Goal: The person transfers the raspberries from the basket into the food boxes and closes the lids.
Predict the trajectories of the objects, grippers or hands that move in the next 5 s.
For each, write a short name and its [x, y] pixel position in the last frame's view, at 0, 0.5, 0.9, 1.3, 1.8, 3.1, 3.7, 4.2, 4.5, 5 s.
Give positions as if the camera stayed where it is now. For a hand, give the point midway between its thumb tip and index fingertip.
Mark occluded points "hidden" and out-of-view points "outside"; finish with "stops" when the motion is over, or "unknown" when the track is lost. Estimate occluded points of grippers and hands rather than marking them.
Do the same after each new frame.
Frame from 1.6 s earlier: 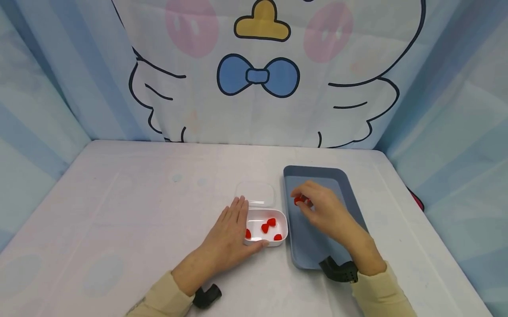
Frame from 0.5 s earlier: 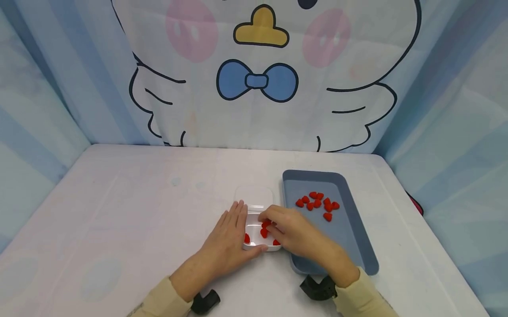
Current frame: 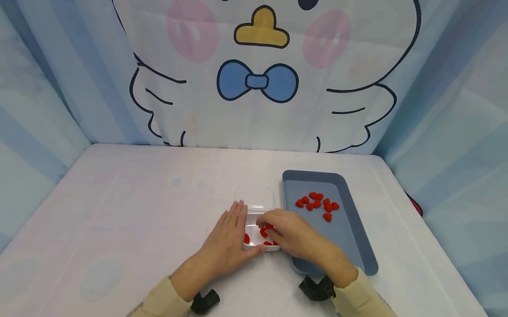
right hand: [261, 228] [270, 219] [285, 207] [295, 200] [303, 197] [328, 196] [325, 209] [323, 211] stops

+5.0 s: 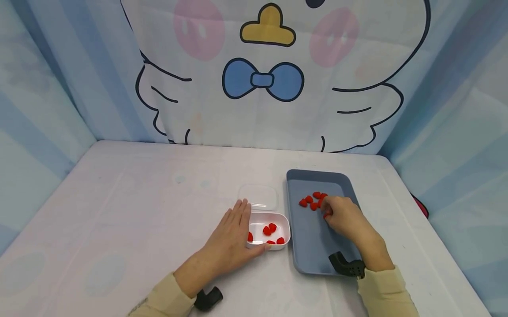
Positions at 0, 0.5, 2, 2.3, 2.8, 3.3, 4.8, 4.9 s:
red raspberry: [325, 217] [326, 214] [313, 201] [306, 202] [289, 212] [280, 220] [278, 235] [278, 235]
right hand: [325, 214] [324, 211] [306, 204] [299, 206] [285, 215] [276, 223] [303, 204] [306, 202]

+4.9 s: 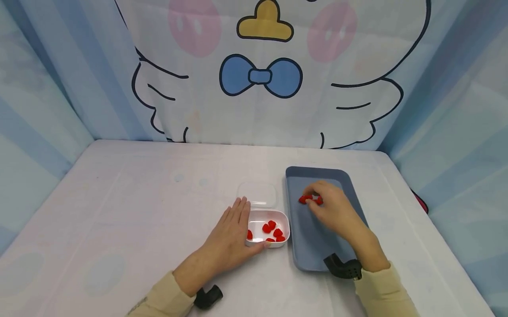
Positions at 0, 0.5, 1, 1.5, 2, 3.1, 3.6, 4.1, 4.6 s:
right hand: [306, 200] [321, 191] [332, 190] [334, 196] [335, 198] [338, 201] [338, 203] [339, 200] [336, 195]

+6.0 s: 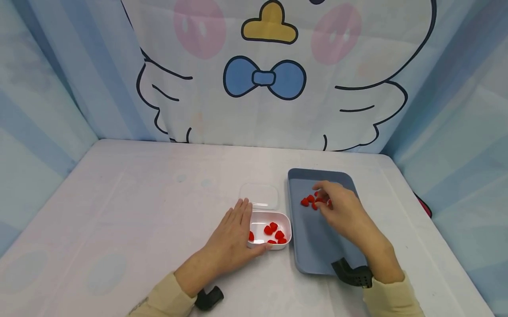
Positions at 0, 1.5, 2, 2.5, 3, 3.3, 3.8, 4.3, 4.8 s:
red raspberry: [324, 196] [275, 220] [268, 229] [264, 236] stops
right hand: [315, 198] [272, 222] [264, 230] [269, 224] [285, 210] [300, 199] [316, 193] [328, 195] [333, 198]

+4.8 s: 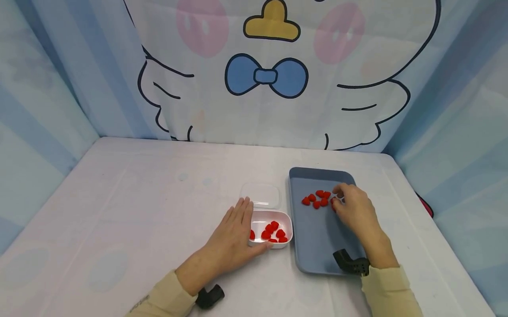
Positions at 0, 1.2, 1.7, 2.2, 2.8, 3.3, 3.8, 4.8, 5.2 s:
red raspberry: hidden [338, 206] [339, 204] [338, 201] [329, 195] [322, 196] [317, 195] [294, 205] [282, 211]
right hand: [335, 197] [336, 201] [336, 202] [334, 199] [324, 197] [317, 199] [312, 199] [290, 209] [278, 216]

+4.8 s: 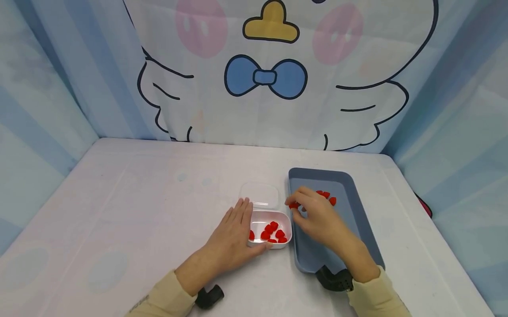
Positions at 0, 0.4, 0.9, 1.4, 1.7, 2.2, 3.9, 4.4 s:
red raspberry: [294, 205] [281, 211] [270, 220] [252, 228] stops
right hand: [289, 209] [277, 217] [266, 222] [263, 226] [265, 224] [278, 214] [331, 188] [337, 193]

